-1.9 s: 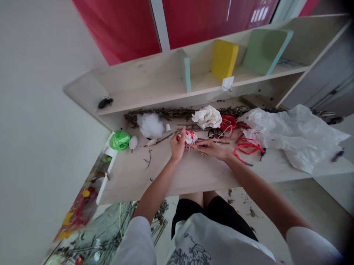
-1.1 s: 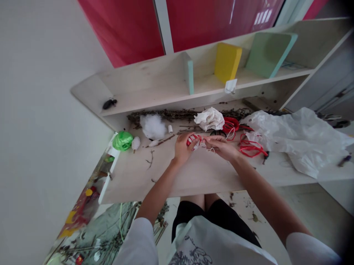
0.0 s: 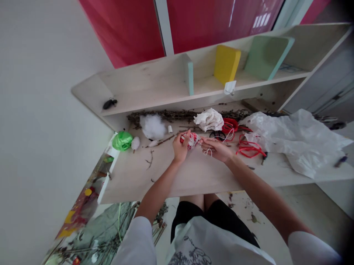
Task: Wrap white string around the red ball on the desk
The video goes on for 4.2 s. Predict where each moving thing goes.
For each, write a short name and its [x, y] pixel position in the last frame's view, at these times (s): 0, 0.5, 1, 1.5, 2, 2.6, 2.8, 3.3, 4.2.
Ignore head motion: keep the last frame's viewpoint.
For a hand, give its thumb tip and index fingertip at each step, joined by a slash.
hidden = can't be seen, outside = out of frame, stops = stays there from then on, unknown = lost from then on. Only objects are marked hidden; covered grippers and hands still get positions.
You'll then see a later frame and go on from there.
red ball wrapped in white string: [190, 141] [192, 141] [190, 139] [190, 138] [178, 136] [192, 147] [195, 150] [194, 146] [191, 145]
white string: [207, 150] [209, 149] [195, 149] [194, 148] [194, 143] [205, 141] [204, 139] [204, 139] [197, 143]
left hand: [189, 133]/[189, 133] [195, 136]/[193, 134] [189, 133]/[189, 133] [176, 130]/[184, 136] [173, 132]/[180, 128] [191, 133]/[192, 135] [200, 140]/[196, 143] [196, 137]/[191, 140] [193, 135]/[190, 139]
right hand: [203, 139]/[201, 144] [206, 137]/[205, 142] [193, 151]/[193, 155] [190, 151]/[191, 158] [198, 141]/[198, 147] [205, 136]/[206, 139] [203, 136]/[205, 142] [202, 137]/[207, 144] [195, 145]/[198, 150]

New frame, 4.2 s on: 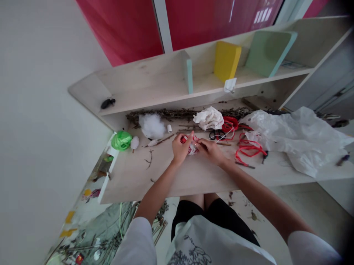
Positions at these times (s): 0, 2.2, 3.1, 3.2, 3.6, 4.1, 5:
red ball wrapped in white string: [190, 144] [188, 146] [196, 153] [197, 153] [196, 152] [200, 143] [194, 138]
white string: [196, 142] [204, 151] [201, 142] [200, 142] [198, 141] [209, 135] [210, 141]
left hand: [192, 134]/[189, 139] [185, 129]/[191, 133] [197, 141]/[198, 140] [198, 139]/[198, 140] [191, 133]/[193, 139] [201, 141]/[199, 135] [196, 136]/[197, 133]

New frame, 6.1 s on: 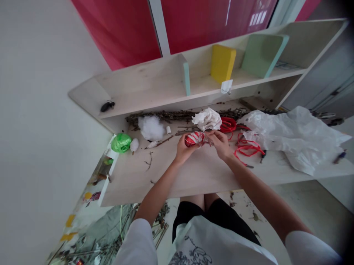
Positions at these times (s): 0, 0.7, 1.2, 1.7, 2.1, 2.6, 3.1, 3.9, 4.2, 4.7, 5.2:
red ball wrapped in white string: [195, 139] [195, 139] [194, 138] [192, 136] [191, 136] [191, 136] [188, 136] [185, 135] stops
white string: [207, 135] [209, 133] [206, 134] [202, 138] [201, 137] [199, 139] [197, 142] [194, 140] [193, 141] [195, 141] [196, 144]
left hand: [202, 143]/[192, 135] [202, 144]/[191, 135] [199, 141]/[191, 132] [196, 138]/[189, 132] stops
right hand: [206, 134]/[209, 139] [211, 130]/[212, 135] [206, 133]/[208, 139] [199, 138]/[198, 144] [200, 137]/[199, 143] [196, 141]/[197, 147] [194, 144]/[198, 150] [196, 142]/[198, 149] [195, 142]/[197, 149] [196, 141]/[199, 148] [201, 141]/[201, 144]

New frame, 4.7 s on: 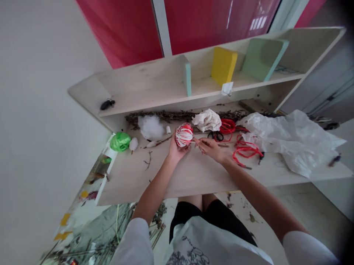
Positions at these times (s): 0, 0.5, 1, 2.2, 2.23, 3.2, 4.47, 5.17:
red ball wrapped in white string: [184, 135] [183, 136] [188, 144] [201, 153] [201, 153] [185, 137] [200, 144] [183, 135]
white string: [195, 141] [195, 144] [203, 142] [207, 137] [207, 137] [205, 132] [203, 135] [197, 135]
left hand: [177, 130]/[188, 132] [177, 133]/[188, 135] [187, 133]/[193, 136] [205, 158]/[203, 145] [206, 159]/[203, 145] [176, 127]/[183, 126] [206, 152]/[201, 138] [189, 141]/[180, 129]
right hand: [196, 141]/[198, 148] [201, 141]/[201, 145] [204, 135]/[209, 140] [209, 132]/[210, 134] [209, 132]/[210, 134] [213, 129]/[213, 135] [204, 135]/[206, 141] [203, 138]/[202, 145]

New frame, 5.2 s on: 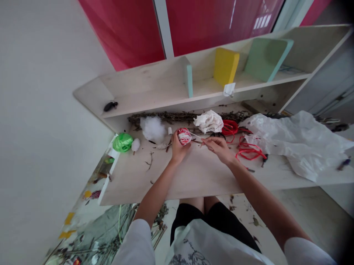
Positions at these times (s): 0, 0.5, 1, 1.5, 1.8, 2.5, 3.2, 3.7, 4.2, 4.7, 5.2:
red ball wrapped in white string: [184, 136] [185, 137] [183, 134] [183, 134] [183, 133] [186, 134] [192, 139] [191, 139] [185, 136] [187, 137] [193, 140]
white string: [197, 137] [202, 135] [202, 135] [198, 140] [195, 146] [195, 147] [201, 144] [200, 143] [201, 133] [199, 139] [203, 137]
left hand: [191, 143]/[181, 130] [185, 144]/[187, 131] [192, 138]/[182, 130] [182, 130]/[180, 128] [177, 129]/[180, 127] [176, 132]/[188, 130] [186, 135]/[193, 136] [190, 134]/[192, 133] [175, 130]/[180, 128] [177, 131]/[191, 132] [190, 140]/[201, 143]
right hand: [204, 139]/[203, 147] [215, 137]/[223, 145] [212, 136]/[217, 143] [203, 140]/[203, 147] [196, 146]/[195, 152] [196, 147]/[195, 152] [198, 143]/[202, 149] [199, 141]/[204, 149] [207, 136]/[212, 143] [203, 138]/[207, 144] [202, 139]/[206, 146]

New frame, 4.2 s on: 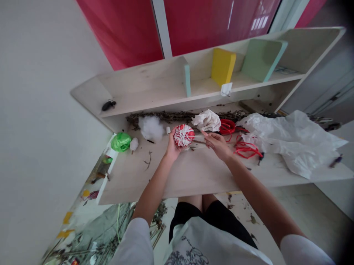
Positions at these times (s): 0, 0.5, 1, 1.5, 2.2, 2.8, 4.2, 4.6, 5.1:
red ball wrapped in white string: [184, 135] [185, 136] [191, 139] [193, 139] [188, 136] [184, 134] [193, 140] [188, 136] [189, 137]
white string: [199, 132] [197, 138] [201, 136] [201, 136] [202, 134] [198, 136] [200, 142] [200, 138] [201, 133]
left hand: [174, 129]/[179, 127] [175, 130]/[190, 131] [189, 139]/[200, 143] [187, 133]/[199, 139] [175, 132]/[188, 131] [174, 128]/[183, 128] [197, 140]/[196, 134] [181, 131]/[185, 129] [178, 132]/[188, 130]
right hand: [204, 135]/[209, 142] [201, 137]/[205, 143] [200, 137]/[204, 145] [201, 136]/[206, 144] [204, 135]/[208, 142] [204, 136]/[208, 143] [197, 142]/[203, 146] [202, 135]/[205, 142] [203, 134]/[207, 141]

